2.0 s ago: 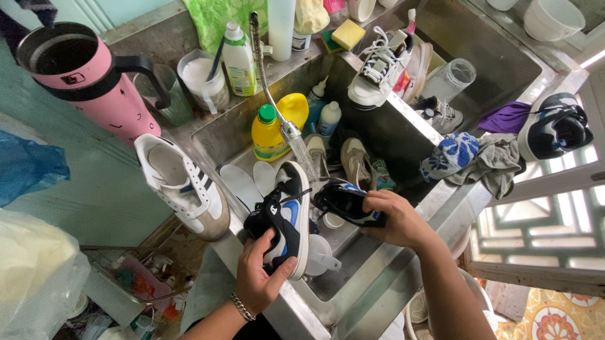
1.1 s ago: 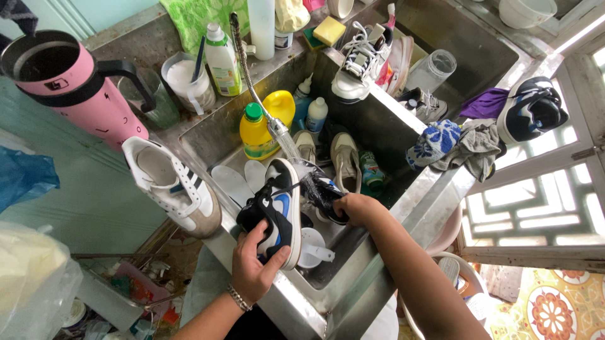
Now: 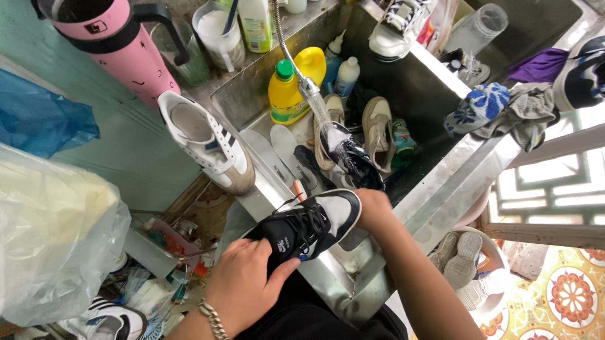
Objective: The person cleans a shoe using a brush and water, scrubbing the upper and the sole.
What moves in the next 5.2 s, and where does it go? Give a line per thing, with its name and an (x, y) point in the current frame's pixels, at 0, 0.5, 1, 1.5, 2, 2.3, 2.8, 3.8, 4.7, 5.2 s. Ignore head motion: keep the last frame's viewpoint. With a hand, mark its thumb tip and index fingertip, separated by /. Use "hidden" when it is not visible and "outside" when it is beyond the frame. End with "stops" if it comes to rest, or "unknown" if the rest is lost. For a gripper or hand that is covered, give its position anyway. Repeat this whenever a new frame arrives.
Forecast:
black, white and blue sneaker: (304, 227) (314, 221) (334, 218) (338, 214) (343, 212) (343, 213) (344, 215) (350, 225) (334, 231) (327, 236)
pale blue scrub brush: hidden (401, 209) (373, 207) (392, 212) (368, 231) (377, 228) (366, 242) (400, 205) (402, 227) (423, 227)
left hand: (296, 261)/(274, 258) (286, 209)/(312, 209) (275, 194)/(338, 203) (283, 187)/(340, 200) (288, 185)/(343, 202) (288, 184)/(344, 203) (293, 185)/(348, 201) (307, 191)/(356, 209) (359, 260)/(367, 248) (355, 290)/(350, 267)
right hand: (344, 210)/(349, 207) (399, 239)/(410, 208) (372, 222)/(382, 204) (378, 233)/(387, 218) (366, 252)/(372, 235) (369, 254)/(376, 234) (368, 258)/(378, 238) (392, 224)/(401, 207) (407, 242)/(419, 223) (409, 244)/(419, 227)

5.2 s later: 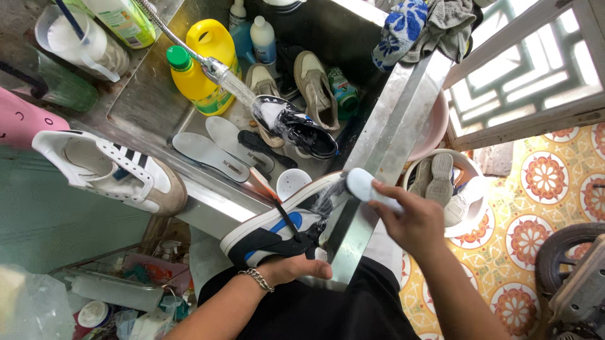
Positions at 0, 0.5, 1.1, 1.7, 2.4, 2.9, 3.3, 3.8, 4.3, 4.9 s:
black, white and blue sneaker: (288, 225) (289, 226) (290, 229) (292, 212) (249, 127) (242, 114) (249, 122) (290, 167) (297, 183) (302, 183)
pale blue scrub brush: (370, 190) (360, 201) (359, 192) (375, 174) (347, 160) (350, 167) (353, 172) (356, 179) (334, 179) (336, 179)
left hand: (327, 272)/(323, 246) (334, 280)/(328, 245) (342, 292)/(335, 244) (346, 260)/(341, 232) (200, 104)/(235, 89) (195, 114)/(235, 99) (185, 125)/(240, 110) (204, 157)/(273, 150) (213, 164)/(296, 150) (226, 152)/(306, 149)
right hand: (366, 208)/(371, 188) (354, 227)/(357, 204) (354, 226)/(353, 200) (369, 200)/(372, 179) (347, 176)/(356, 157) (310, 204)/(307, 195) (301, 205)/(299, 200) (359, 202)/(357, 171) (334, 201)/(338, 181) (336, 200)/(342, 178)

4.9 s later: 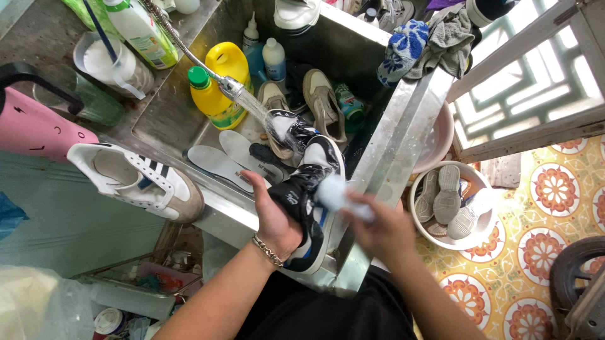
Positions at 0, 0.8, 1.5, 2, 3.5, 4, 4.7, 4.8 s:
black, white and blue sneaker: (309, 200) (312, 204) (315, 199) (322, 204) (263, 223) (267, 216) (294, 201) (294, 195)
pale blue scrub brush: (341, 196) (359, 198) (323, 235) (356, 203) hidden (325, 181) (350, 223) (330, 254)
left hand: (239, 171)/(313, 168) (251, 164)/(316, 163) (249, 156)/(314, 157) (280, 156)/(335, 162) (274, 296)/(251, 262) (278, 281)/(268, 244) (332, 261)/(325, 238) (333, 255)/(326, 231)
right hand: (342, 217)/(347, 195) (351, 218)/(355, 200) (336, 243)/(342, 223) (348, 229)/(355, 210) (302, 209)/(301, 205) (346, 201)/(334, 177) (354, 239)/(355, 221) (341, 274)/(339, 249)

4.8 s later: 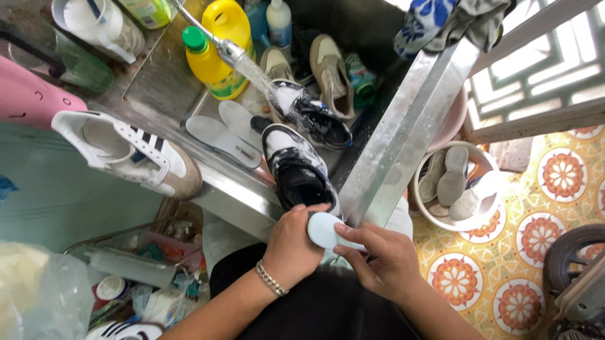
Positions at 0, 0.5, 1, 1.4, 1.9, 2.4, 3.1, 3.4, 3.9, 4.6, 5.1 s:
black, white and blue sneaker: (298, 172) (297, 173) (296, 179) (299, 172) (328, 178) (327, 204) (321, 202) (297, 205) (288, 203) (263, 143) (244, 130)
pale blue scrub brush: (333, 233) (351, 220) (363, 217) (362, 219) (424, 196) (402, 202) (400, 201) (429, 185) (331, 186) (306, 142) (320, 175)
left hand: (337, 235)/(330, 211) (334, 246)/(331, 218) (327, 246)/(326, 213) (305, 228)/(314, 222) (384, 218)/(367, 194) (376, 231)/(372, 201) (359, 172)/(375, 199) (369, 271)/(353, 228) (309, 233)/(304, 213) (248, 149)/(284, 148) (220, 134)/(250, 125)
right hand: (343, 254)/(342, 229) (353, 239)/(360, 218) (362, 231)/(370, 214) (363, 233)/(368, 215) (416, 212)/(437, 192) (400, 218)/(411, 199) (396, 218)/(408, 197) (428, 199)/(437, 183) (333, 226)/(327, 197) (289, 174)/(306, 149) (324, 185)/(313, 173)

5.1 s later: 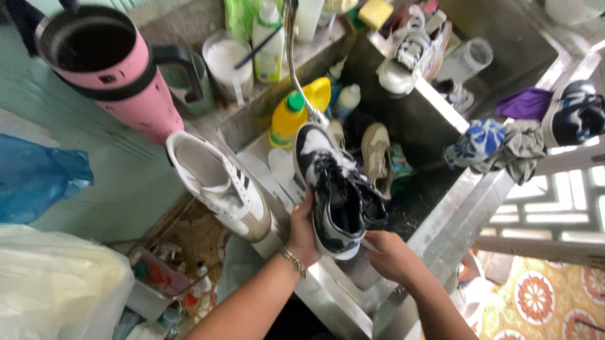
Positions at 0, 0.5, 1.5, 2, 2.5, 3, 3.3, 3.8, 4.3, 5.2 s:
black, white and blue sneaker: (328, 191) (331, 190) (396, 194) (398, 189) (412, 199) (409, 196) (406, 202) (398, 191) (403, 204) (390, 191)
pale blue scrub brush: (369, 245) (380, 244) (409, 242) (399, 246) (403, 244) (406, 243) (408, 242) (396, 258) (393, 256) (388, 252)
left hand: (306, 188)/(333, 187) (309, 189)/(335, 186) (380, 191)/(395, 201) (378, 185)/(391, 200) (394, 195)/(407, 210) (389, 193)/(401, 209) (385, 198)/(402, 209) (381, 197)/(382, 210) (383, 197)/(402, 210) (373, 188)/(380, 202)
right hand: (372, 256)/(361, 241) (337, 239)/(333, 226) (414, 265)/(418, 240) (408, 266)/(407, 241) (416, 249)/(418, 233) (413, 265)/(419, 242) (410, 258)/(413, 238) (405, 274)/(400, 251) (411, 253)/(414, 228) (397, 270)/(396, 242)

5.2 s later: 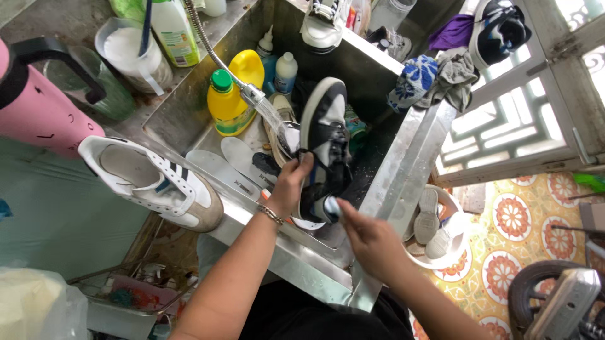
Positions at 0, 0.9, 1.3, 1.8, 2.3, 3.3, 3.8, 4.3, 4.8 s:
black, white and blue sneaker: (324, 149) (328, 150) (322, 148) (328, 153) (331, 140) (273, 133) (304, 155) (325, 164) (320, 144)
pale blue scrub brush: (332, 209) (333, 201) (333, 197) (357, 178) (335, 212) (354, 191) (365, 180) (346, 184) (329, 189)
left hand: (305, 150)/(319, 163) (313, 157)/(322, 167) (308, 155)/(320, 165) (317, 160)/(322, 171) (317, 160)/(321, 147) (257, 144)/(294, 137) (283, 145)/(314, 148) (313, 160)/(331, 175) (298, 142)/(319, 148)
right hand: (343, 224)/(338, 198) (354, 198)/(347, 176) (349, 213)/(340, 191) (370, 204)/(356, 181) (351, 226)/(337, 210) (286, 206)/(285, 199) (397, 202)/(382, 183) (341, 180)/(340, 166) (337, 197)/(338, 182)

